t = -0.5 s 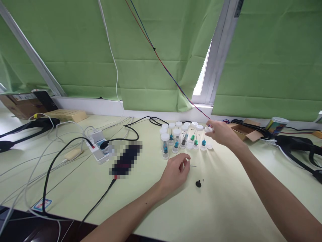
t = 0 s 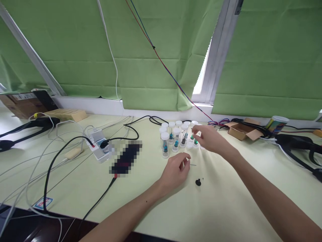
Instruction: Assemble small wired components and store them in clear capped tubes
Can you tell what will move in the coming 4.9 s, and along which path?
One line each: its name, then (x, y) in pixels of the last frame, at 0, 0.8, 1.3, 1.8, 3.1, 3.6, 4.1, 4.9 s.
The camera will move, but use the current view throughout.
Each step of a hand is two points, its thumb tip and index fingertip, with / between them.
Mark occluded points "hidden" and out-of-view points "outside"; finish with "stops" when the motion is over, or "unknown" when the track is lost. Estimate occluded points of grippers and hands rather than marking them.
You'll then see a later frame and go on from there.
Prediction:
small black round base: (187, 168) (187, 168) (187, 168) (187, 168) (180, 152) (178, 148) (177, 147) (176, 147)
thin wire stem: hidden hidden (183, 159) (184, 151) hidden hidden hidden hidden
left hand: (188, 162)/(191, 161) (181, 163)/(183, 163) (178, 166)/(180, 170) (177, 164)/(179, 169) (181, 150)/(182, 153) (181, 150)/(181, 149) (180, 149)/(180, 147) (179, 148)/(179, 147)
right hand: (196, 135)/(193, 135) (194, 152)/(187, 150) (191, 158)/(188, 160) (188, 152)/(187, 155) (185, 162)/(186, 162) (182, 162)/(181, 163) (190, 167)/(182, 164) (192, 168)/(184, 165)

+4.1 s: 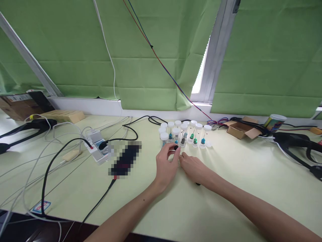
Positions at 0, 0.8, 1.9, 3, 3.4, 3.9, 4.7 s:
small black round base: (176, 147) (175, 147) (175, 150) (182, 154) (184, 155) stops
thin wire stem: hidden hidden (188, 153) (188, 147) (188, 148) (188, 147) (186, 145)
left hand: (179, 149)/(179, 147) (178, 148)/(179, 147) (179, 150)/(181, 149) (186, 155)/(187, 153) (190, 157)/(189, 155) (191, 158)/(190, 154) (189, 155)/(189, 153)
right hand: (189, 167)/(182, 163) (191, 168)/(184, 165) (197, 147)/(196, 154) (193, 142)/(190, 146) (191, 141)/(187, 143) (191, 140)/(187, 142) (190, 139)/(186, 137)

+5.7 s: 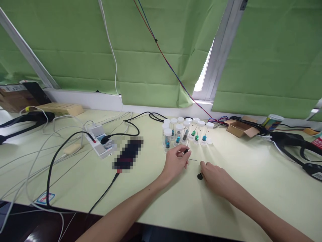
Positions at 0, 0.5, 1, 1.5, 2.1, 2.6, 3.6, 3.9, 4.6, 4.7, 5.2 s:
small black round base: (186, 151) (186, 151) (188, 156) (189, 158) (188, 158) (188, 157) stops
thin metal hex key: (193, 159) (193, 159) (193, 159) (193, 159) (193, 159) (193, 159) (193, 159) hidden hidden hidden (195, 150)
right hand: (212, 174)/(206, 176) (214, 173)/(207, 174) (192, 147)/(196, 154) (190, 151)/(193, 157) (191, 151)/(193, 157) (192, 151)/(192, 157) (195, 149)/(195, 154) (192, 157)/(190, 158) (197, 160)/(194, 164) (197, 160)/(194, 164) (197, 150)/(193, 148)

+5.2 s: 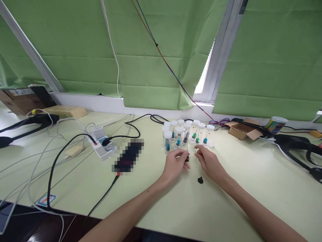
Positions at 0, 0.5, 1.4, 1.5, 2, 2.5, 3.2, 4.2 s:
thin metal hex key: (195, 153) (194, 156) (193, 157) (193, 157) (190, 161) (190, 161) (188, 163) (187, 166)
right hand: (198, 153)/(194, 150) (201, 156)/(198, 155) (199, 159)/(197, 162) (198, 160)/(196, 163) (194, 165)/(192, 170) (194, 164)/(193, 171) (191, 167)/(190, 171) (191, 168)/(191, 174)

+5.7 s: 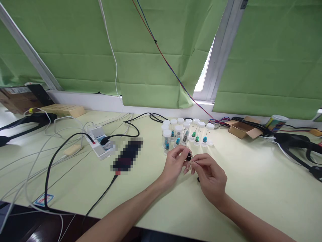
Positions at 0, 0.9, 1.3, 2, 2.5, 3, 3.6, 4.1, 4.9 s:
small black round base: (189, 157) (188, 156) (189, 150) (189, 151) stops
thin metal hex key: (191, 162) (192, 158) (195, 151) stops
left hand: (189, 149)/(191, 155) (189, 149)/(192, 155) (192, 152)/(193, 149) (193, 154)/(194, 152) (193, 154)/(195, 150) (194, 154)/(195, 153) (192, 153)/(193, 154) stops
right hand: (196, 165)/(195, 167) (197, 162)/(198, 165) (203, 153)/(203, 156) (203, 149)/(203, 152) (202, 148)/(201, 154) (201, 148)/(202, 157) (200, 147)/(201, 155) (200, 148)/(200, 147) (200, 147)/(201, 154)

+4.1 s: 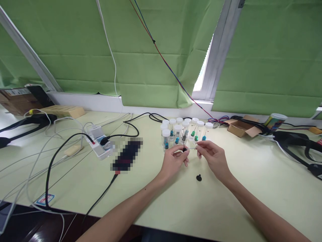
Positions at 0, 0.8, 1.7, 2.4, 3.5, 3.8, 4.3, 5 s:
right hand: (199, 147)/(198, 146) (199, 146)/(200, 153) (197, 149)/(195, 147) (200, 146)/(202, 153) (199, 147)/(199, 149) (199, 148)/(201, 154) (199, 147)/(202, 156) (198, 148)/(197, 150)

